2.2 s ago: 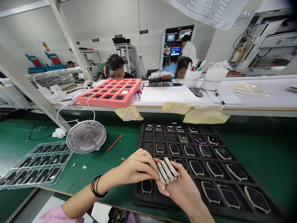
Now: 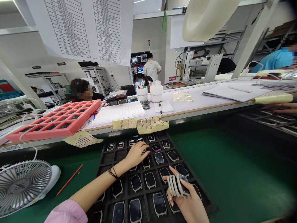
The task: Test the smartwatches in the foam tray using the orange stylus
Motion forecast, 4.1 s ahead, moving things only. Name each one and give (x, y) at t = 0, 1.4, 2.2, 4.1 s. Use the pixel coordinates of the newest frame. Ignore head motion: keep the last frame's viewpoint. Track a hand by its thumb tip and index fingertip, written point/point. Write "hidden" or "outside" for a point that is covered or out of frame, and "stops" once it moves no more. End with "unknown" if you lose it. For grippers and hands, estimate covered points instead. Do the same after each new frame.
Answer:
left hand: (149, 150)/(149, 147) (161, 147)/(162, 142) (154, 140)/(155, 134) (71, 203)/(76, 203)

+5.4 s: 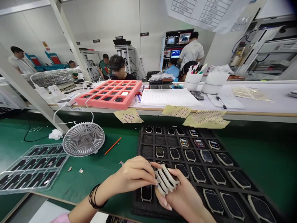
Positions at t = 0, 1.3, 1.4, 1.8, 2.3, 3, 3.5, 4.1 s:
stack of silver smartwatches: (166, 180) (165, 176) (164, 177) (161, 178) (162, 182) (170, 177) (169, 173) (164, 173)
small metal SIM tray: hidden hidden hidden (138, 167) (150, 178) hidden hidden hidden
left hand: (155, 184)/(160, 186) (130, 177)/(130, 173) (129, 177)/(130, 176) (135, 168)/(136, 170) (153, 177)/(152, 176) (171, 219)/(162, 173) (128, 163)/(130, 162) (146, 164)/(150, 159)
right hand: (165, 167)/(152, 167) (165, 167)/(156, 156) (165, 167)/(156, 156) (162, 172)/(159, 154) (160, 179)/(159, 158) (167, 176)/(169, 161) (171, 166)/(168, 154) (165, 171)/(165, 157)

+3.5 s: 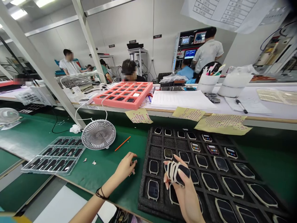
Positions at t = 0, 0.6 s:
left hand: (137, 160)/(138, 159) (155, 161)/(158, 157)
right hand: (179, 166)/(177, 155) (173, 170)/(174, 158)

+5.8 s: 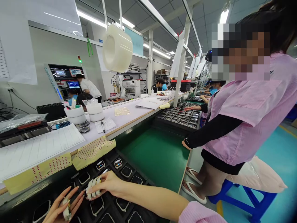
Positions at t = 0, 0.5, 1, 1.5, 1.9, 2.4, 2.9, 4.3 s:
stack of silver smartwatches: (94, 187) (70, 212) outside outside outside outside outside hidden
right hand: (86, 197)/(89, 188) outside/(68, 215) outside outside outside outside outside outside

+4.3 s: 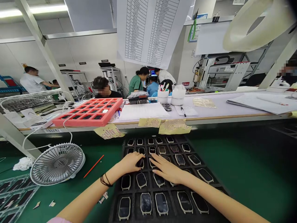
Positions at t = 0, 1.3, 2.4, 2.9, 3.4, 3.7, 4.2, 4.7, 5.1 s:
stack of silver smartwatches: hidden (169, 158) (184, 161) (183, 161) (157, 185) (149, 186) (137, 190) stops
small metal SIM tray: hidden hidden hidden hidden hidden hidden (101, 189) (112, 180) (125, 177)
left hand: (139, 169)/(144, 159) (170, 165)/(173, 158) (184, 162)/(184, 159) (185, 168)/(185, 155) (154, 192)/(163, 177) (111, 186)/(112, 180) (103, 191)/(103, 189) (112, 182)/(113, 179) (123, 179)/(126, 177)
right hand: (153, 171)/(149, 159) (173, 208)/(164, 191) (173, 208)/(164, 192) unknown

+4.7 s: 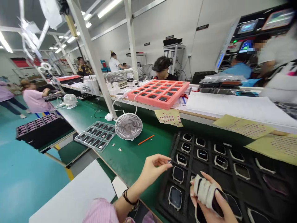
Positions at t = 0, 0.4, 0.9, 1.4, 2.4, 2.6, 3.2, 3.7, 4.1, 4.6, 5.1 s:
stack of silver smartwatches: (208, 194) (209, 196) (212, 197) (216, 208) (209, 194) (210, 193) (205, 196) (204, 205) (197, 212) (197, 201) (202, 196)
small metal SIM tray: (170, 162) (195, 172) (196, 173) hidden hidden hidden hidden hidden hidden hidden hidden
left hand: (171, 165)/(170, 162) (193, 174)/(196, 173) (198, 175)/(199, 179) (199, 188)/(204, 186) (153, 156)/(154, 157) (153, 160)/(153, 159) (188, 188)/(189, 190) (196, 206)/(197, 210) outside/(193, 199) (160, 168)/(158, 166) (162, 166)/(161, 168)
right hand: (213, 186)/(203, 176) (215, 197)/(210, 179) (215, 200)/(213, 181) (227, 217)/(207, 184) (215, 182)/(198, 168) (216, 182)/(200, 170) (209, 184)/(189, 173) (204, 189)/(190, 191) (195, 197)/(185, 203) (198, 187)/(180, 172) (207, 184)/(193, 167)

